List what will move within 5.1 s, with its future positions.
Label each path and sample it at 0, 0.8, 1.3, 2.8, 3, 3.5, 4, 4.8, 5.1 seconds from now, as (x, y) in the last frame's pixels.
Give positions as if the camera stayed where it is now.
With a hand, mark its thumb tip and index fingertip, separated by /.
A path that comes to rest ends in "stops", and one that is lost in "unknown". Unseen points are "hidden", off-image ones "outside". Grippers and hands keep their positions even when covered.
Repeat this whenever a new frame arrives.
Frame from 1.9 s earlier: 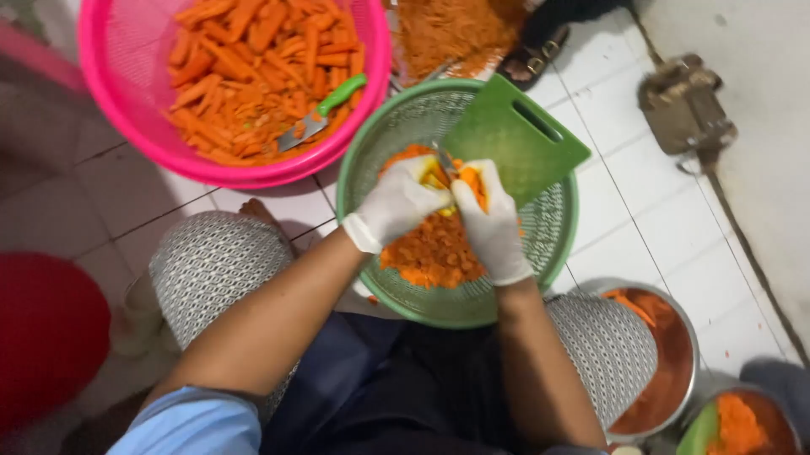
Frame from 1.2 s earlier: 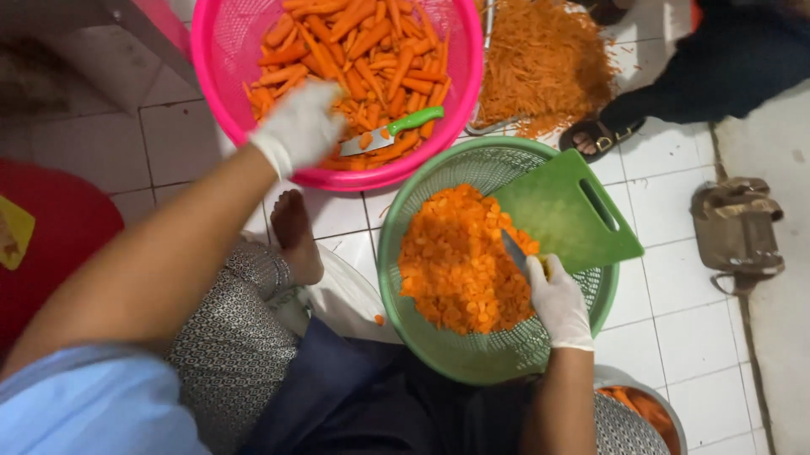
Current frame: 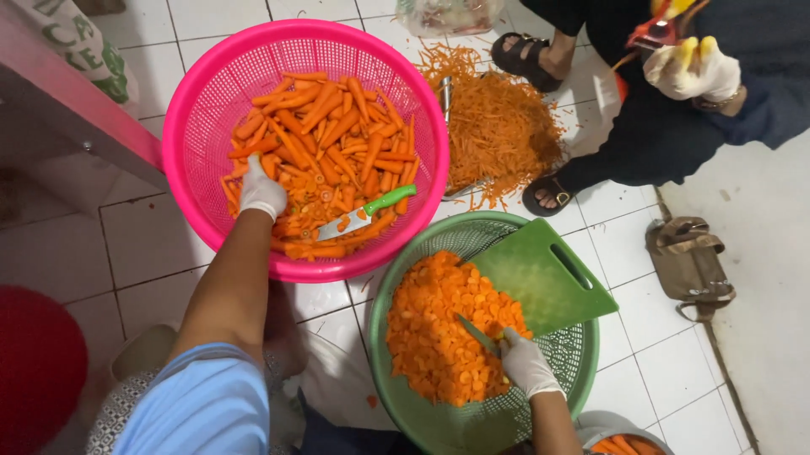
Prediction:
purple-handled knife: (489, 343) (573, 353) (558, 376) (542, 360) (534, 353) (499, 341) (509, 289) (518, 347) (525, 345)
carrot pieces: (262, 172) (503, 290) (509, 340) (520, 338) (521, 352) (476, 348) (475, 335) (503, 336) (510, 335)
left hand: (270, 190)/(256, 154) (523, 315)/(507, 270) (521, 356)/(504, 333) (523, 353)/(522, 329) (526, 366)/(518, 349) (483, 362)/(460, 349) (480, 351)/(472, 319) (497, 346)/(508, 327) (529, 352)/(513, 330)
right hand: (504, 345)/(501, 341) (572, 347)/(544, 327) (579, 360)/(536, 330) (548, 383)/(556, 331) (550, 374)/(537, 332) (515, 340)/(493, 340) (515, 277)/(476, 232) (526, 368)/(526, 319) (532, 360)/(523, 329)

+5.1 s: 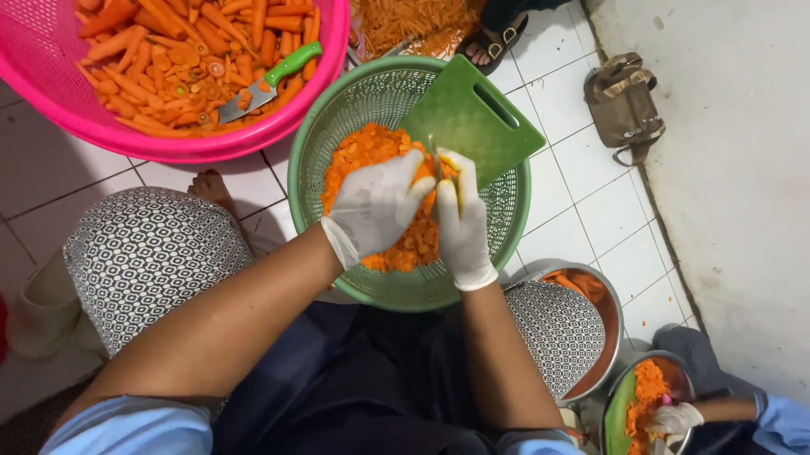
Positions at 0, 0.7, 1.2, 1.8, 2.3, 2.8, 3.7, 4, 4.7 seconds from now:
purple-handled knife: (438, 169) (422, 167) (418, 166) (426, 164) (442, 157) (442, 157) (431, 166) (439, 157) (437, 158)
carrot pieces: (425, 169) (416, 175) (415, 171) (423, 187) (430, 182) (433, 186) (423, 159) (433, 178) (431, 183)
left hand: (444, 180)/(429, 165) (427, 184)/(413, 168) (419, 178)/(407, 156) (418, 199)/(413, 185) (432, 198)/(422, 178) (442, 200)/(431, 186) (431, 171)/(422, 150) (435, 194)/(427, 172) (419, 196)/(417, 166)
right hand: (444, 182)/(435, 155) (432, 181)/(425, 159) (427, 180)/(419, 148) (432, 175)/(422, 174) (434, 189)/(433, 173) (450, 165)/(437, 168) (440, 176)/(431, 133) (444, 178)/(432, 158) (434, 184)/(432, 163)

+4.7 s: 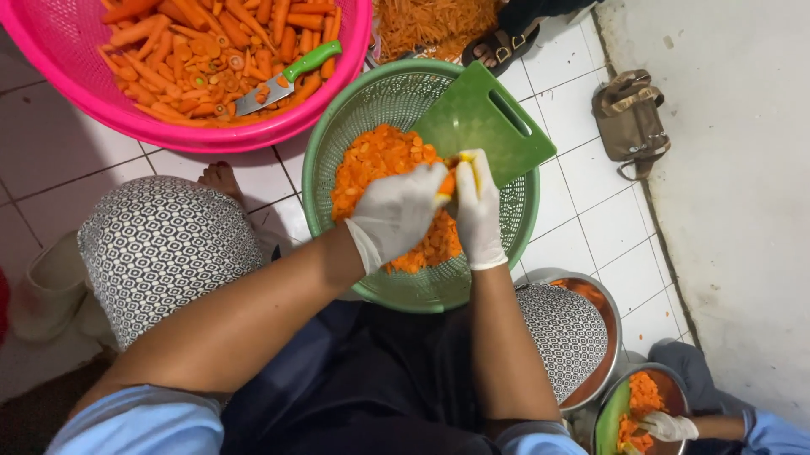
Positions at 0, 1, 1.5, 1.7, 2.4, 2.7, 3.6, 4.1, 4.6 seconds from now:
purple-handled knife: (456, 159) (441, 161) (454, 158) (438, 165) (448, 154) (428, 161) (438, 166) (448, 163) (458, 163)
carrot pieces: (445, 183) (431, 169) (440, 179) (423, 161) (438, 179) (418, 160) (425, 166) (440, 179) (443, 189)
left hand: (432, 195)/(433, 165) (442, 178)/(438, 144) (445, 195)/(434, 157) (435, 168)/(423, 158) (436, 193)/(437, 178) (425, 165)/(423, 154) (436, 175)/(435, 173) (448, 193)/(451, 173) (452, 207)/(447, 182)
right hand: (450, 184)/(450, 164) (445, 174)/(438, 146) (461, 171)/(452, 162) (445, 182)/(448, 137) (452, 172)/(444, 161) (439, 180)/(439, 134) (441, 182)/(448, 137) (451, 183)/(452, 161) (460, 178)/(455, 176)

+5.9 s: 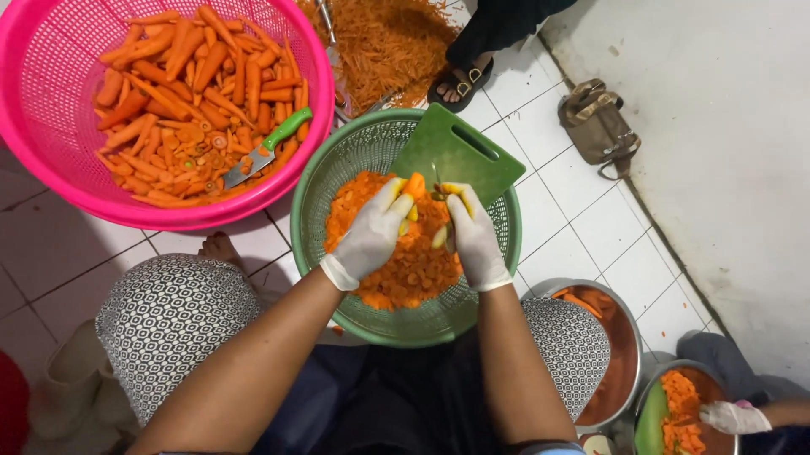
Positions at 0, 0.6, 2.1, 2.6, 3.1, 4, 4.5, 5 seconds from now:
purple-handled knife: (439, 191) (408, 200) (406, 197) (400, 204) (415, 193) (438, 174) (409, 204) (411, 197)
carrot pieces: (413, 188) (395, 196) (398, 198) (389, 200) (407, 199) (407, 188) (397, 202) (400, 202)
left hand: (409, 197)/(418, 200) (411, 187)/(412, 200) (403, 196)/(408, 208) (395, 196)/(396, 202) (416, 208)/(415, 211) (411, 199)/(413, 214) (402, 205)/(410, 203) (411, 211)/(412, 193)
right hand: (454, 199)/(440, 190) (413, 219)/(420, 167) (413, 213)/(410, 184) (406, 222)/(406, 177) (420, 208)/(416, 192) (449, 191)/(437, 174) (411, 220)/(420, 173) (412, 212)/(414, 185)

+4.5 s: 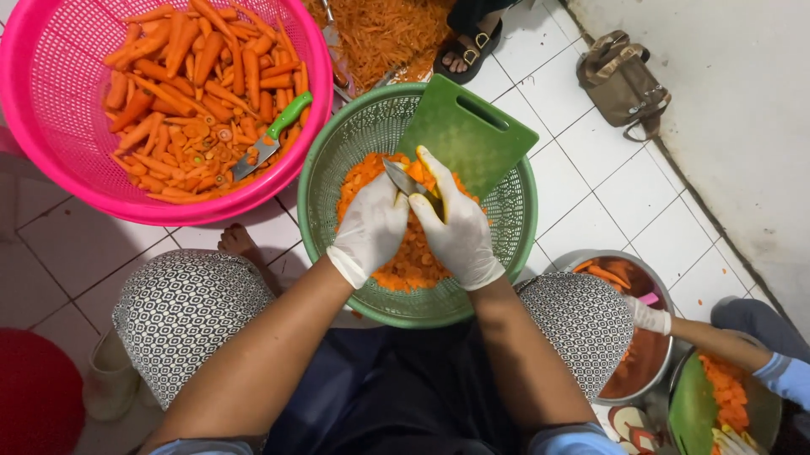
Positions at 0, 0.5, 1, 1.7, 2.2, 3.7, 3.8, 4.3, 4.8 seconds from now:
purple-handled knife: (410, 186) (412, 178) (407, 179) (406, 174) (404, 179) (416, 159) (410, 169) (410, 174) (403, 182)
left hand: (403, 188)/(413, 185) (415, 193)/(416, 174) (409, 197)/(413, 190) (407, 191)/(412, 179) (399, 173)/(402, 189) (414, 197)/(411, 183) (407, 186)/(405, 174) (415, 202)/(415, 197) (401, 184)/(405, 194)
right hand: (413, 202)/(420, 152) (414, 194)/(414, 166) (413, 197)/(416, 162) (413, 191)/(413, 162) (408, 194)/(406, 142) (424, 177)/(420, 173) (419, 188)/(413, 161) (414, 185)/(412, 174) (409, 197)/(407, 148)

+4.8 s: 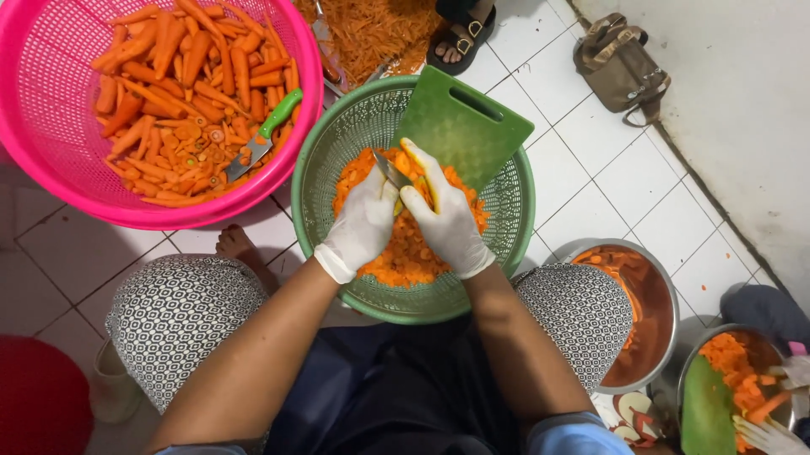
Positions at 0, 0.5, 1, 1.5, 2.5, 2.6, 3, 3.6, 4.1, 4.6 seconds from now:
purple-handled knife: (397, 178) (399, 170) (397, 175) (397, 180) (395, 176) (394, 176) (406, 162) (406, 162) (395, 177) (394, 168)
carrot pieces: (389, 178) (395, 181) (391, 180) (386, 179) (385, 176) (384, 176) (402, 185) (404, 184) (384, 177) (389, 175)
left hand: (395, 180)/(401, 190) (407, 191)/(410, 194) (397, 185)/(404, 192) (401, 177)/(401, 179) (400, 182)/(399, 182) (395, 178)/(398, 183) (409, 200)/(409, 197) (409, 197)/(413, 195) (394, 173)/(398, 183) (395, 181)/(400, 178)
right hand: (404, 193)/(400, 143) (408, 188)/(403, 160) (407, 193)/(404, 159) (404, 191)/(401, 138) (404, 193)/(401, 144) (404, 196)/(400, 145) (413, 177)/(412, 177) (414, 179)/(409, 171) (404, 190)/(397, 141) (403, 185)/(400, 159)

